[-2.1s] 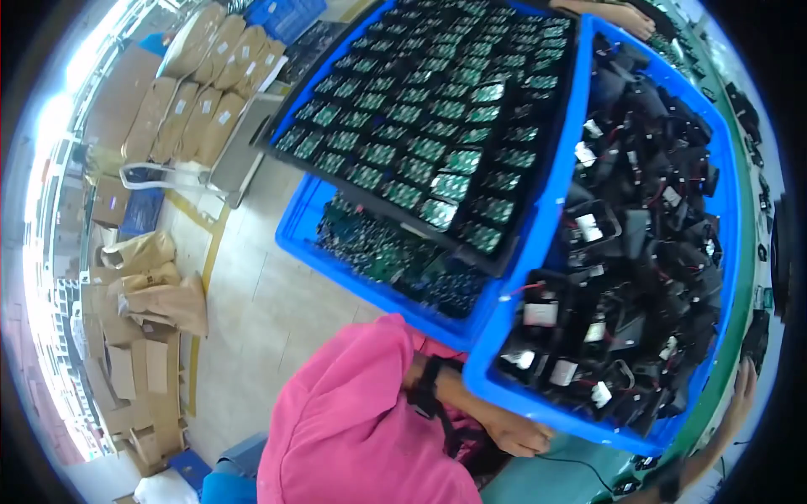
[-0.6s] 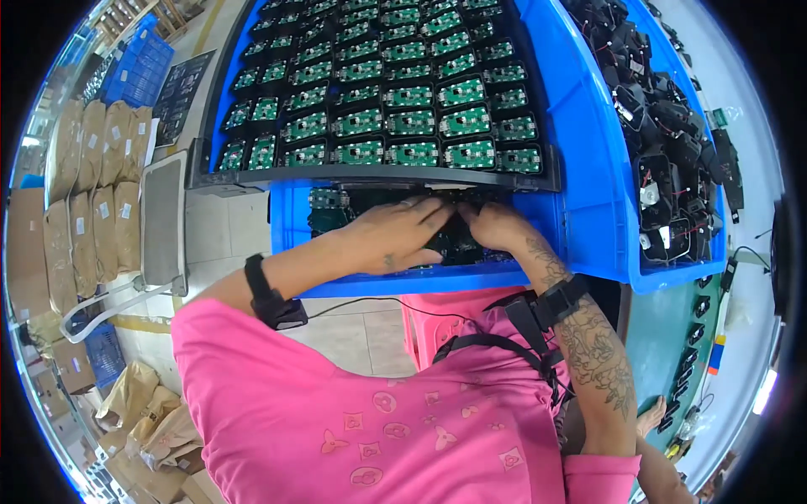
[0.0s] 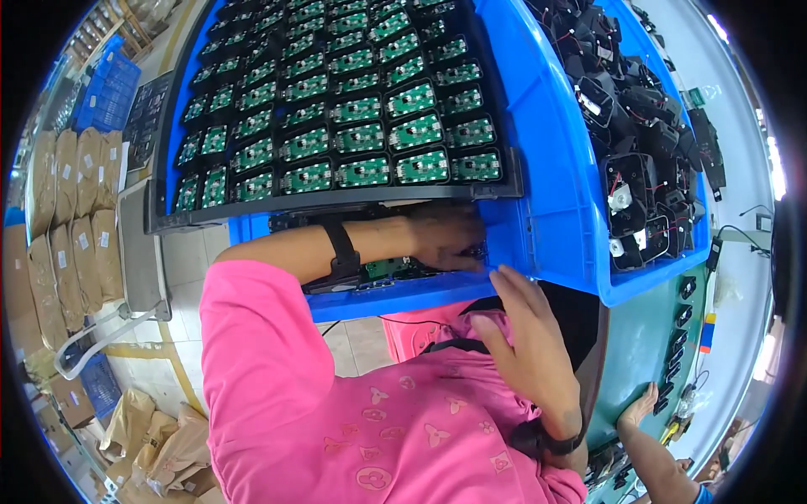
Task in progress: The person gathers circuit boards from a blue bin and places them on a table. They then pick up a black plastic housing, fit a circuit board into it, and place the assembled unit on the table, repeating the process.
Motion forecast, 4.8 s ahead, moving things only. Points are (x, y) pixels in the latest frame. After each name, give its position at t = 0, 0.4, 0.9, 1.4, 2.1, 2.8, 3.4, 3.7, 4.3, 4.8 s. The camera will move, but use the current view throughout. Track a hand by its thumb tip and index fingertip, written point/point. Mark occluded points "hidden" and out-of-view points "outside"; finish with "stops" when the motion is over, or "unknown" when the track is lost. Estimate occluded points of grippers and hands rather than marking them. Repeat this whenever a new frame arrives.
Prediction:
bunch of green circuit boards: (464, 249) (456, 253) (446, 258) (409, 255) (404, 254) (401, 252) (404, 267) (424, 281) (462, 293) (734, 280)
left hand: (481, 265)/(478, 239) (471, 269)/(467, 254) (428, 267)/(458, 254) (361, 300)/(398, 224) (385, 293)/(406, 210) (403, 282)/(411, 207) (413, 292)/(432, 233) (435, 314)/(460, 244) (480, 409)/(547, 240) unknown
right hand: (484, 318)/(496, 277) (478, 258)/(484, 237) (447, 231)/(442, 223) (425, 217)/(431, 222) (406, 208)/(392, 225) (412, 214)/(391, 217) (433, 239)/(397, 233) (455, 250)/(414, 239) (498, 242)/(450, 220) (759, 286)/(775, 293)

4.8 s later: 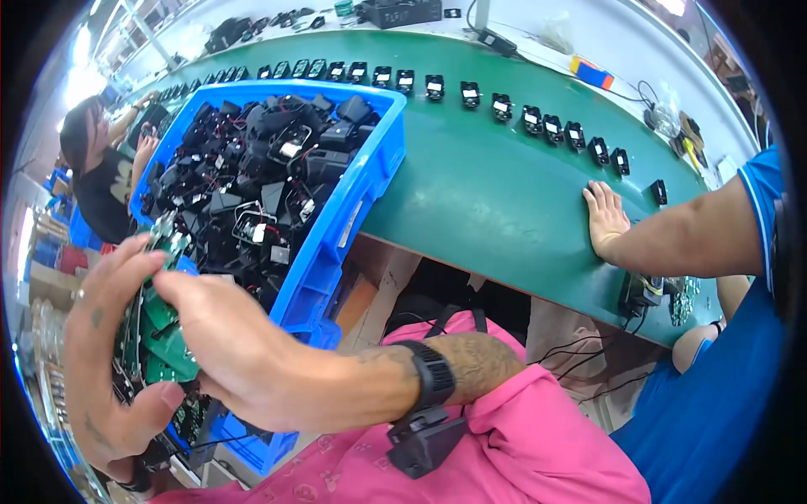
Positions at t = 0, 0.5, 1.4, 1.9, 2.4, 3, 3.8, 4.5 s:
bunch of green circuit boards: (161, 330) (556, 188) (534, 198) (531, 206) stops
bunch of green circuit boards: (214, 421) (214, 421) (214, 421) (214, 421) (214, 421) (261, 405) (264, 407) (268, 404)
left hand: (176, 399)/(141, 264) (557, 203)/(567, 139) (564, 254)/(587, 206) (505, 291)/(508, 245) (297, 426)/(288, 424) (292, 426)/(266, 387) (300, 427)/(271, 390) (305, 426)/(269, 387)
right hand: (164, 285)/(139, 308) (585, 155)/(561, 127) (574, 236)/(584, 230) (567, 253)/(573, 239) (315, 385)/(304, 380) (289, 379)/(304, 379) (284, 386)/(304, 382) (280, 386)/(287, 395)

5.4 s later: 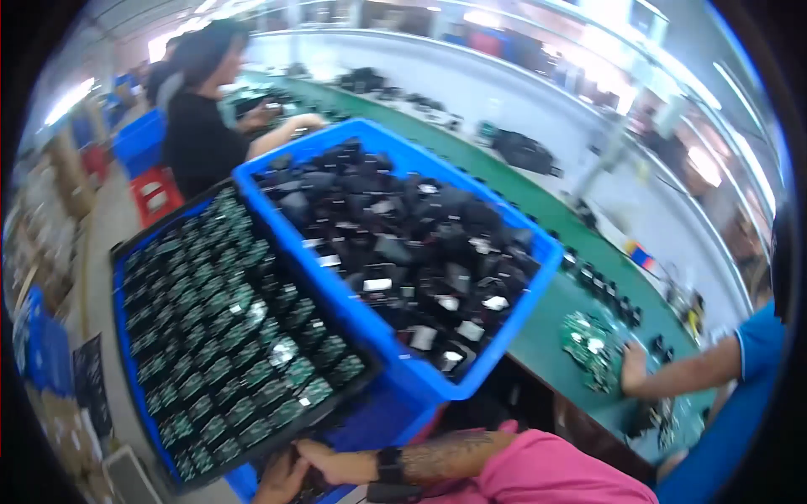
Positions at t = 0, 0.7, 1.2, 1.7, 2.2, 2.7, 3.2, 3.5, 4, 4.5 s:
bunch of green circuit boards: (310, 481) (322, 456) (352, 442) (376, 445) (381, 467) (606, 359) (631, 315) (603, 322) (607, 323) (609, 327)
left hand: (311, 463)/(299, 444) (331, 458)/(316, 434) (372, 455)/(353, 422) (403, 465)/(383, 421) (406, 487)/(387, 424) (562, 401)/(579, 311) (641, 343)/(643, 306) (624, 341)/(620, 312) (615, 351)/(613, 317) (601, 335)/(599, 307)
right hand: (302, 455)/(293, 447) (316, 434)/(302, 439) (358, 422)/(337, 427) (392, 428)/(365, 433) (394, 447)/(354, 453) (598, 341)/(574, 332) (657, 319)/(632, 309) (632, 322)/(611, 319) (629, 329)/(615, 324) (637, 347)/(624, 346)

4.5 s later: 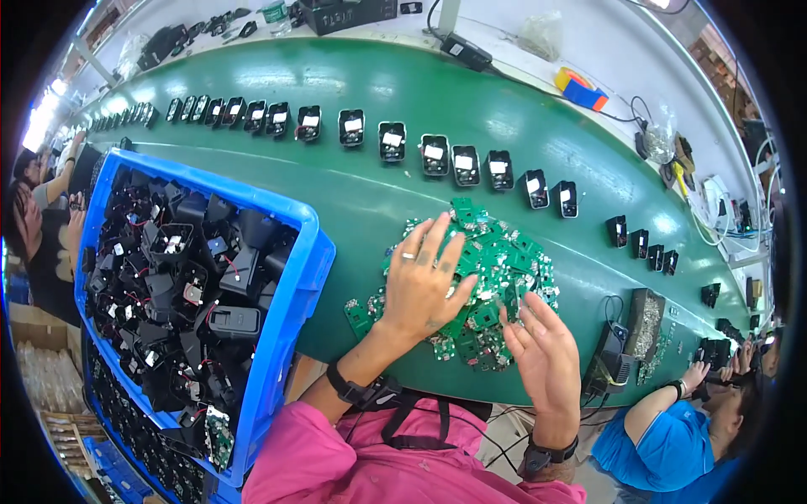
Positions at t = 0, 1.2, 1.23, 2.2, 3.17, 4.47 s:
bunch of green circuit boards: (485, 277) (460, 283) (461, 283) (486, 295) (490, 283) (490, 283)
black plastic housing: (435, 155) (435, 155) (435, 155) (435, 155) (426, 159) (465, 331)
left hand: (478, 285)/(464, 238) (446, 365)/(415, 287) (447, 363)/(415, 286) (434, 357)/(379, 279) (440, 382)/(379, 311) (478, 342)/(473, 304)
right hand: (538, 323)/(527, 296) (486, 222)/(489, 209) (491, 219)/(494, 209) (403, 284)/(403, 240) (428, 187)/(425, 135) (523, 325)/(508, 343)

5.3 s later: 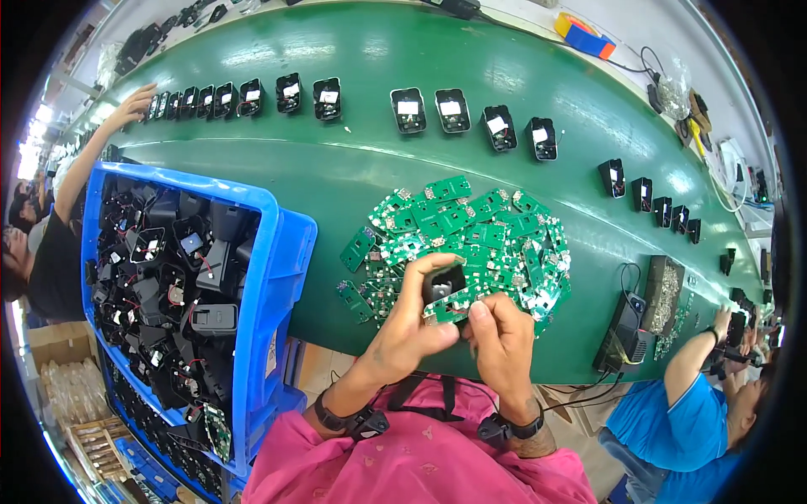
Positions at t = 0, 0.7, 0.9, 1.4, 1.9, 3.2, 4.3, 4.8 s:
black plastic housing: (445, 290) (450, 296) (442, 294) (455, 323) (451, 302) (448, 322) (467, 294) (470, 273)
green circuit board: (454, 306) (444, 317) (434, 318) (442, 346) (445, 321) (442, 351) (468, 298) (472, 274)
left hand: (453, 323)/(447, 258) (463, 322)/(455, 273) (452, 323)/(447, 266) (454, 349)/(468, 291) (464, 325)/(455, 272) (430, 319)/(447, 281) (451, 301)/(458, 263) (455, 287)/(461, 246)
right hand: (472, 308)/(473, 315) (462, 320)/(456, 314) (467, 320)/(472, 314) (474, 343)/(480, 345) (491, 306)/(494, 300) (457, 335)/(468, 350) (476, 293)/(476, 257) (479, 283)/(481, 240)

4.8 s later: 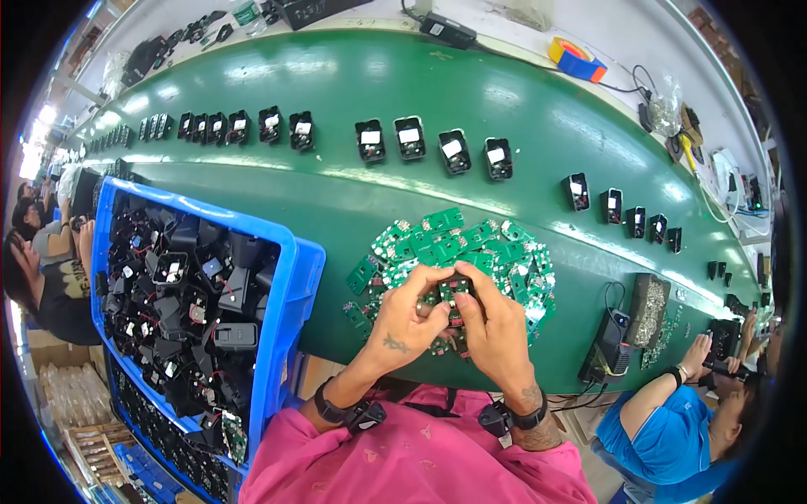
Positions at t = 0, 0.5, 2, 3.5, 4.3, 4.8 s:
black plastic housing: (454, 297) (512, 201) (525, 164) stops
green circuit board: (454, 299) (512, 201) (525, 164) stops
black plastic housing: (454, 151) (454, 151) (386, 148) (377, 325) (433, 313) (451, 315)
green circuit board: hidden hidden hidden hidden (494, 276) (492, 303)
left hand: (445, 306)/(450, 270) (413, 259)/(410, 234) (407, 311)/(404, 291) (392, 320)/(383, 289) (433, 307)/(439, 287) (445, 296)/(454, 288)
right hand: (465, 303)/(467, 266) (518, 233)/(523, 179) (417, 159)/(403, 112) (423, 340)/(425, 333) (506, 285)/(506, 277) (505, 321)/(508, 307)

